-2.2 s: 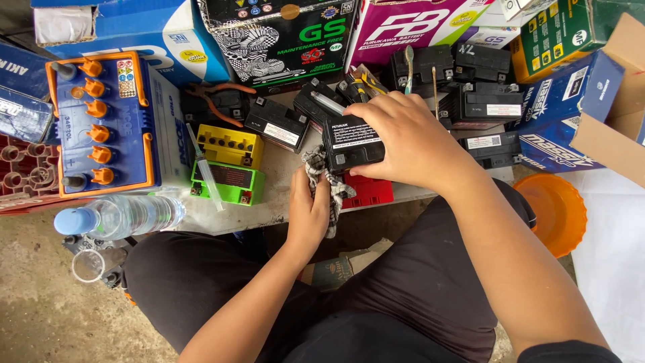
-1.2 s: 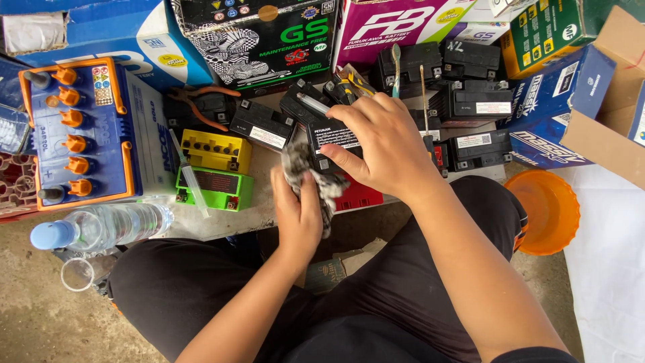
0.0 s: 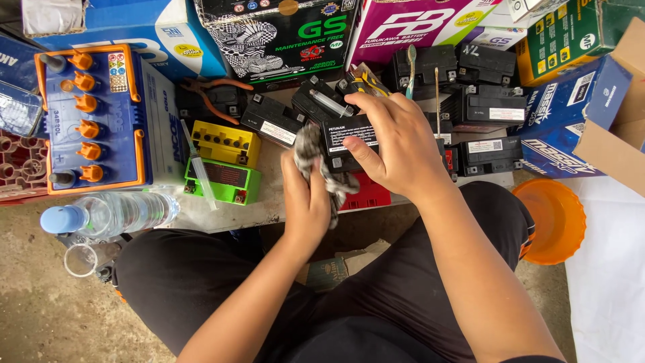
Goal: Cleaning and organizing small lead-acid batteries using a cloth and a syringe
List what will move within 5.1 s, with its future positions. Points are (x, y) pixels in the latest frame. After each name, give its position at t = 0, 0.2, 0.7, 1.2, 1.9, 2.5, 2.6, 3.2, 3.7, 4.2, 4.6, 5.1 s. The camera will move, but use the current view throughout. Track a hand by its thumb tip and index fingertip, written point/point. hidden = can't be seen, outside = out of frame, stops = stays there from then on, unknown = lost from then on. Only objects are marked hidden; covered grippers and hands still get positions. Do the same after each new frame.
checkered cloth: (321, 163) (312, 143) (323, 172) (325, 191) (319, 206) (345, 233) (368, 215) (345, 183) (341, 185) (407, 164) (333, 135) (334, 139)
left hand: (318, 165)/(315, 148) (315, 143)/(311, 128) (323, 173)/(319, 158) (321, 185)/(323, 183) (320, 192)/(321, 191) (317, 246)/(337, 213) (340, 266)/(348, 207) (324, 181)/(341, 119) (328, 180)/(339, 119) (338, 180)/(336, 121) (327, 182)/(317, 117) (321, 183)/(315, 135)
right hand: (341, 136)/(351, 97) (342, 136)/(353, 96) (352, 139)/(354, 85) (355, 138)/(358, 81) (365, 143)/(373, 70) (340, 257)/(348, 222) (363, 233)/(393, 205) (346, 204)/(349, 163) (342, 194)/(340, 166) (411, 160)/(428, 122) (328, 147)/(334, 114) (312, 151)/(317, 119)

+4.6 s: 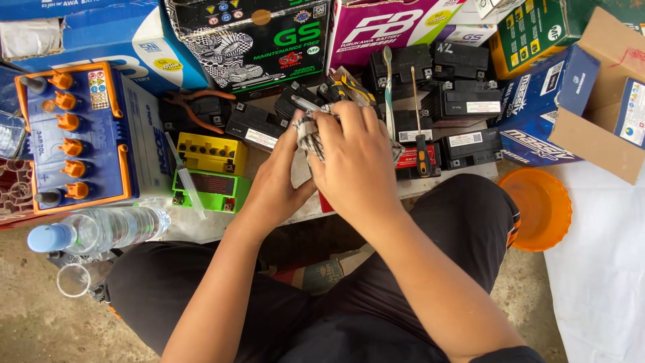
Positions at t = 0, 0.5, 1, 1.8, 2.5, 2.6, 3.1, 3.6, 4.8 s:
black battery with white text and yellow logo: (345, 141) (347, 137) (345, 142) (352, 140) (371, 139) (367, 140) (347, 150) (331, 159) hidden
checkered cloth: (317, 135) (320, 140) (388, 139) (415, 194) (452, 188) (455, 174) (326, 142) (346, 126) (342, 143)
left hand: (317, 182)/(302, 120) (312, 184)/(302, 137) (327, 180)/(307, 119) (368, 173)/(371, 89) (370, 170)/(347, 107) (366, 172)/(340, 112) (338, 175)/(317, 124) (340, 187)/(312, 133) (326, 180)/(311, 139)
right hand: (313, 147)/(317, 115) (300, 153)/(302, 121) (385, 111)/(386, 92) (447, 158)/(415, 158) (463, 187)/(455, 154) (449, 182)/(469, 156) (293, 195)/(312, 114) (346, 142)/(347, 95) (310, 186)/(304, 161)

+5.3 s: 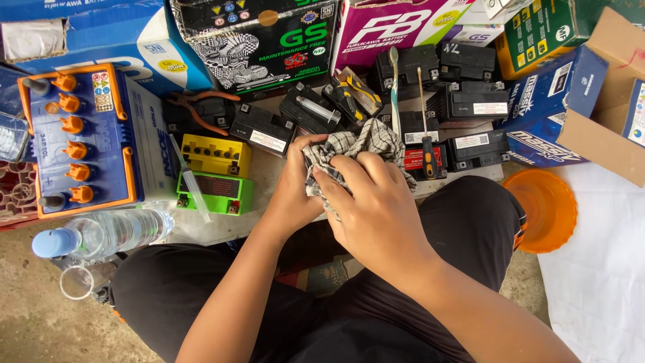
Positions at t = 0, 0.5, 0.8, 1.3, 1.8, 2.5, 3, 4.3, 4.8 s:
checkered cloth: (355, 151) (355, 150) (353, 155) (363, 175) (355, 161) (363, 155) (360, 129) (364, 126) (359, 138)
left hand: (327, 187)/(321, 138) (331, 187)/(321, 138) (332, 185)/(322, 137) (327, 184)/(323, 136) (332, 185)/(321, 138) (338, 188)/(320, 136) (352, 193)/(317, 143) (355, 192)/(318, 141) (343, 189)/(319, 143)
right hand: (329, 201)/(319, 170) (322, 196)/(316, 172) (324, 190)/(314, 166) (334, 213)/(323, 184) (322, 195)/(313, 166) (332, 192)/(323, 163) (352, 130)/(353, 116) (361, 136)/(359, 119) (333, 163)/(327, 140)

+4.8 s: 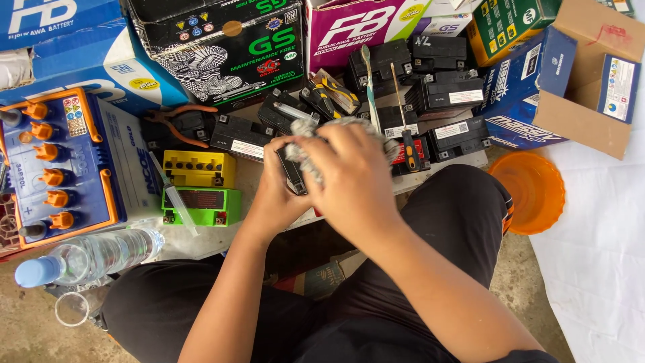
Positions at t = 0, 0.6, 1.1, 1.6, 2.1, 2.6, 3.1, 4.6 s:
checkered cloth: (331, 138) (333, 141) (333, 143) (343, 142) (360, 136) (364, 165) (369, 170) (366, 222)
left hand: (325, 190)/(294, 146) (325, 188)/(294, 148) (321, 189)/(292, 149) (325, 188)/(294, 146) (337, 189)/(296, 142) (337, 191)/(295, 142) (336, 190)/(295, 140) (291, 166)/(283, 133)
right hand: (308, 166)/(299, 143) (304, 177)/(289, 152) (286, 177)/(272, 153) (300, 174)/(289, 145) (348, 130)/(347, 119) (366, 134)/(363, 129) (369, 144)/(369, 138) (332, 207)/(345, 143)

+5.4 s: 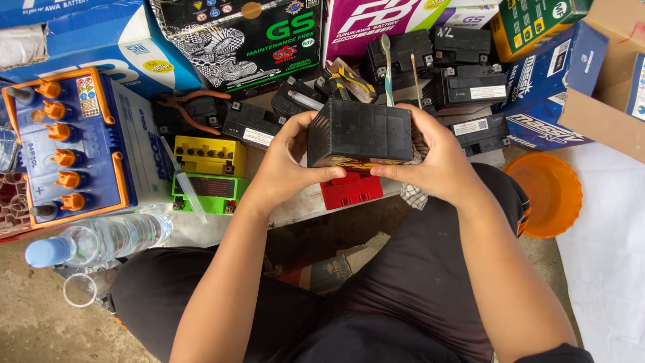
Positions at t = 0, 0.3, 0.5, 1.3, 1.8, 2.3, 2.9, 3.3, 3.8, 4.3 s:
black battery with white text and yellow logo: (360, 134) (352, 119) (312, 113) (262, 114) (306, 124) (323, 135) (324, 125) (326, 136) stops
checkered cloth: (414, 182) (416, 161) (393, 143) (360, 140) (342, 215) (340, 128) (430, 145) (350, 123) (339, 105) (329, 109)
left hand: (346, 178)/(324, 117) (336, 163)/(313, 109) (316, 168)/(283, 94) (283, 157)/(252, 122) (326, 162)/(283, 115) (335, 169)/(301, 122) (331, 159)/(299, 119) (339, 168)/(304, 126) stops
right hand: (368, 176)/(385, 110) (367, 162)/(376, 93) (341, 154)/(340, 77) (307, 159)/(304, 140) (347, 227)/(334, 216) (341, 137)/(339, 115) (436, 135)/(448, 106) (352, 132)/(355, 101) (336, 121)/(335, 95) (330, 131)/(325, 106)

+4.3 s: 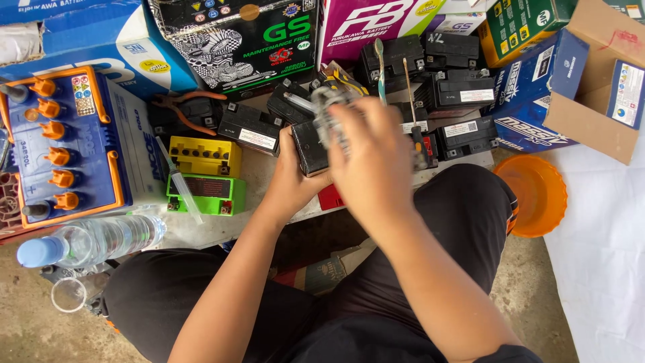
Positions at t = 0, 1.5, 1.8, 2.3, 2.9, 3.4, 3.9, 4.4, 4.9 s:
checkered cloth: (335, 116) (329, 150) (369, 112) (308, 149) (340, 166) (320, 170) (329, 162) (307, 143) (382, 150)
right hand: (335, 137)/(331, 113) (285, 155)/(273, 139) (369, 122)/(364, 105) (300, 173)/(290, 151) (333, 178)/(321, 162) (311, 182)/(300, 168) (322, 175)/(311, 162) (298, 160)/(289, 143) (375, 122)/(375, 110)

